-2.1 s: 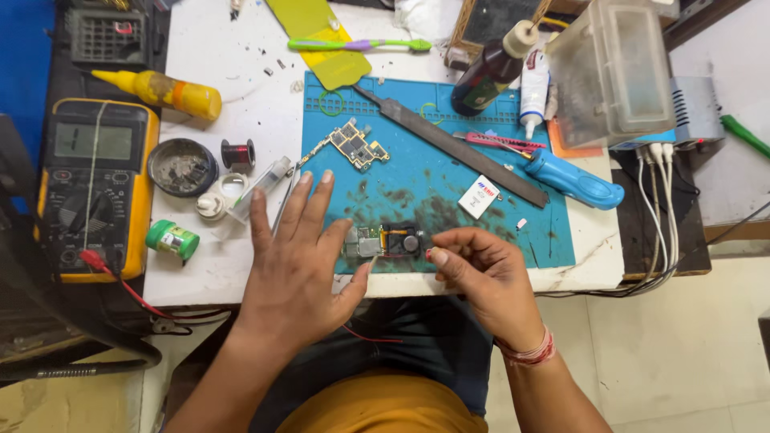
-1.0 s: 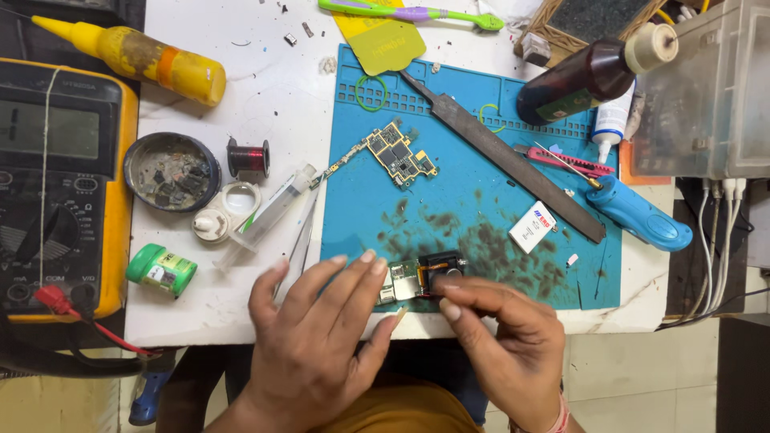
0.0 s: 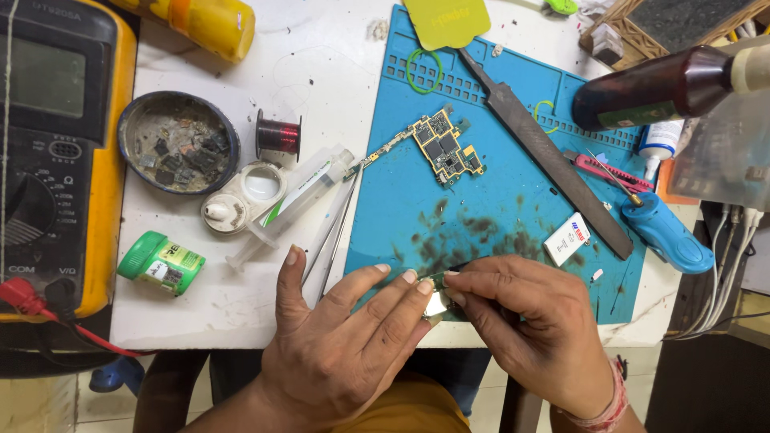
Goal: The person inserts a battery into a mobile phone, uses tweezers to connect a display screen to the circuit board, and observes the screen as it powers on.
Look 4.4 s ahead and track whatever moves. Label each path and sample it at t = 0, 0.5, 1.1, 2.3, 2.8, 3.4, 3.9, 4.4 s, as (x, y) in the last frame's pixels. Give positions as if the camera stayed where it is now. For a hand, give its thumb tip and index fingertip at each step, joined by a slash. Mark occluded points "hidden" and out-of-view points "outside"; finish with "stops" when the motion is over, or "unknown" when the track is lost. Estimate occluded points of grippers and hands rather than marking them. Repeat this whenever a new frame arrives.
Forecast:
left hand: (429, 325)/(424, 283) (423, 325)/(419, 280) (423, 324)/(419, 281) (427, 323)/(419, 285) (423, 316)/(413, 295) (423, 319)/(414, 295) (421, 311)/(418, 292) (421, 316)/(413, 298)
right hand: (462, 296)/(454, 277) (466, 300)/(445, 277) (449, 292)/(446, 269) (457, 299)/(441, 275) (468, 298)/(442, 279) (464, 302)/(440, 282) (442, 268)/(446, 263) (480, 254)/(477, 230)

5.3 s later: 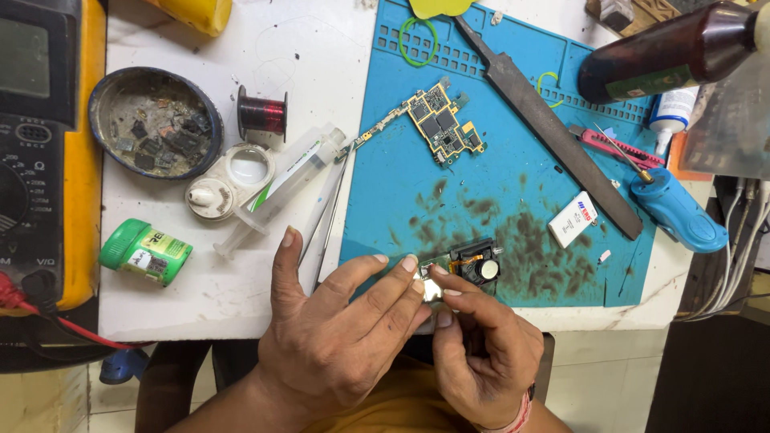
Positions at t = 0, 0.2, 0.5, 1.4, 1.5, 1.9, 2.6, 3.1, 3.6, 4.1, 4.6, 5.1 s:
phone circuit board with display: (440, 273) (442, 274) (447, 279) (430, 355) (430, 377) (419, 411) outside outside outside (466, 409) (466, 397) (448, 393)
white phone battery: (573, 219) (573, 219) (573, 219) (492, 327) (477, 346) (495, 392) outside outside outside (457, 377) hidden hidden
left hand: (424, 307)/(413, 279) (423, 307)/(414, 280) (431, 312)/(422, 274) (398, 381)/(422, 335) (400, 406)/(432, 356) (436, 417)/(448, 375) outside outside outside outside/(470, 382) outside/(477, 429) outside/(462, 425)
right hand: (449, 307)/(453, 291) (451, 311)/(455, 297) (569, 282)/(601, 262) (560, 359)/(551, 304) (534, 409)/(519, 349) outside/(554, 414) outside outside outside outside (484, 410)/(474, 389) (469, 407)/(462, 386)

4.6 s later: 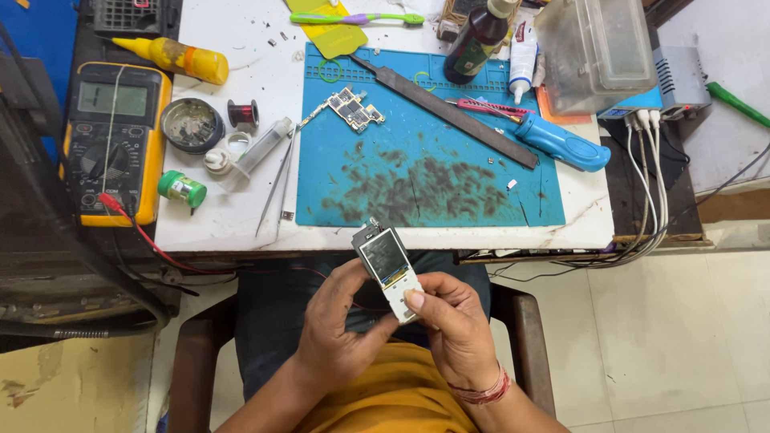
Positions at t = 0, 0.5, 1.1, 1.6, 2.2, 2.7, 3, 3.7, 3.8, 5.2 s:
phone circuit board with display: (391, 273) (384, 280) (381, 278) (383, 270) (378, 278) (379, 277) (381, 280) (383, 280) (384, 270) (381, 36)
left hand: (403, 317)/(380, 264) (392, 314)/(374, 269) (381, 313)/(373, 265) (393, 307)/(391, 271) (379, 296)/(388, 269) (381, 295)/(382, 264) (383, 297)/(384, 264) (381, 296)/(384, 262) (379, 285)/(385, 255) (373, 39)/(383, 9)
right hand: (418, 296)/(410, 284) (412, 303)/(405, 290) (406, 301)/(398, 292) (407, 301)/(401, 288) (405, 304)/(394, 288) (404, 303)/(399, 288) (406, 302)/(398, 293) (409, 304)/(401, 295) (409, 294)/(403, 285) (404, 84)/(397, 77)

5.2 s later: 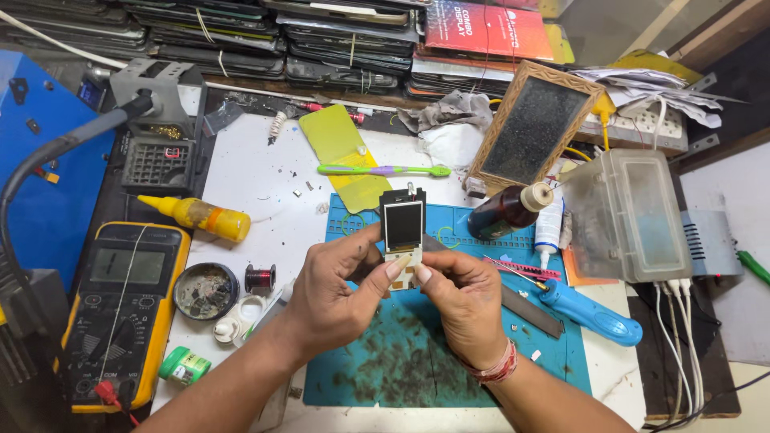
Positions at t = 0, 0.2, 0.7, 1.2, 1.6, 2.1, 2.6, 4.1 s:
phone circuit board with display: (403, 238) (403, 237) (402, 234) (402, 237) (401, 239) (400, 240) (400, 242) (388, 257)
left hand: (396, 263)/(406, 230) (394, 263)/(405, 240) (395, 259)/(408, 240) (393, 262)/(406, 239) (393, 265)/(407, 239) (394, 267)/(407, 243) (394, 269)/(405, 246) (386, 271)/(418, 284)
right hand: (423, 273)/(416, 261) (423, 272)/(415, 261) (421, 266)/(413, 256) (422, 270)/(414, 259) (422, 273)/(415, 261) (421, 275)/(413, 263) (421, 276)/(413, 264) (431, 291)/(411, 258)

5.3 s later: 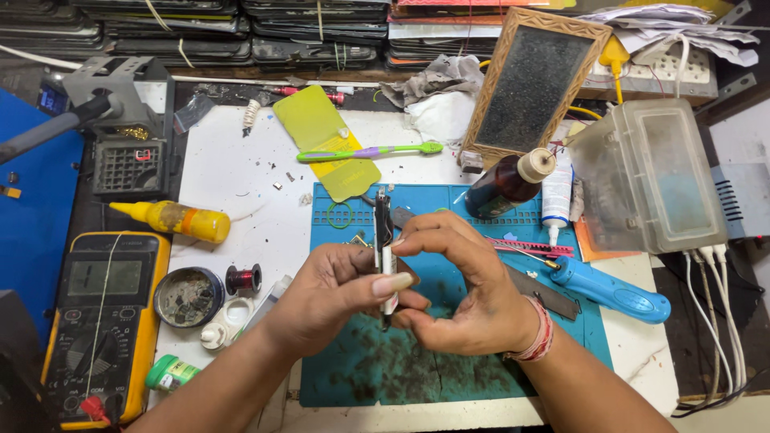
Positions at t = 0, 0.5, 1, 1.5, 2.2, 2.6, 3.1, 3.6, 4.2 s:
phone circuit board with display: (383, 257) (368, 238) (382, 238) (320, 207) (362, 230) (357, 223) (359, 227) (362, 232) (367, 237)
metal tweezers: hidden hidden hidden (263, 408) (263, 408) outside (442, 309) (400, 295) (396, 289)
left hand: (389, 282)/(408, 280) (388, 264)/(374, 239) (386, 268)/(357, 238) (344, 239)/(327, 213) (368, 253)/(335, 213) (360, 256)/(332, 216) (360, 260)/(330, 230) (362, 267)/(331, 250) (360, 271)/(335, 250)
right hand: (408, 319)/(403, 251) (405, 290)/(398, 249) (443, 254)/(440, 241) (393, 283)/(386, 261) (328, 385)/(300, 368) (373, 408)/(337, 384) (445, 304)/(468, 273) (393, 278)/(390, 261) (385, 274)/(384, 263)

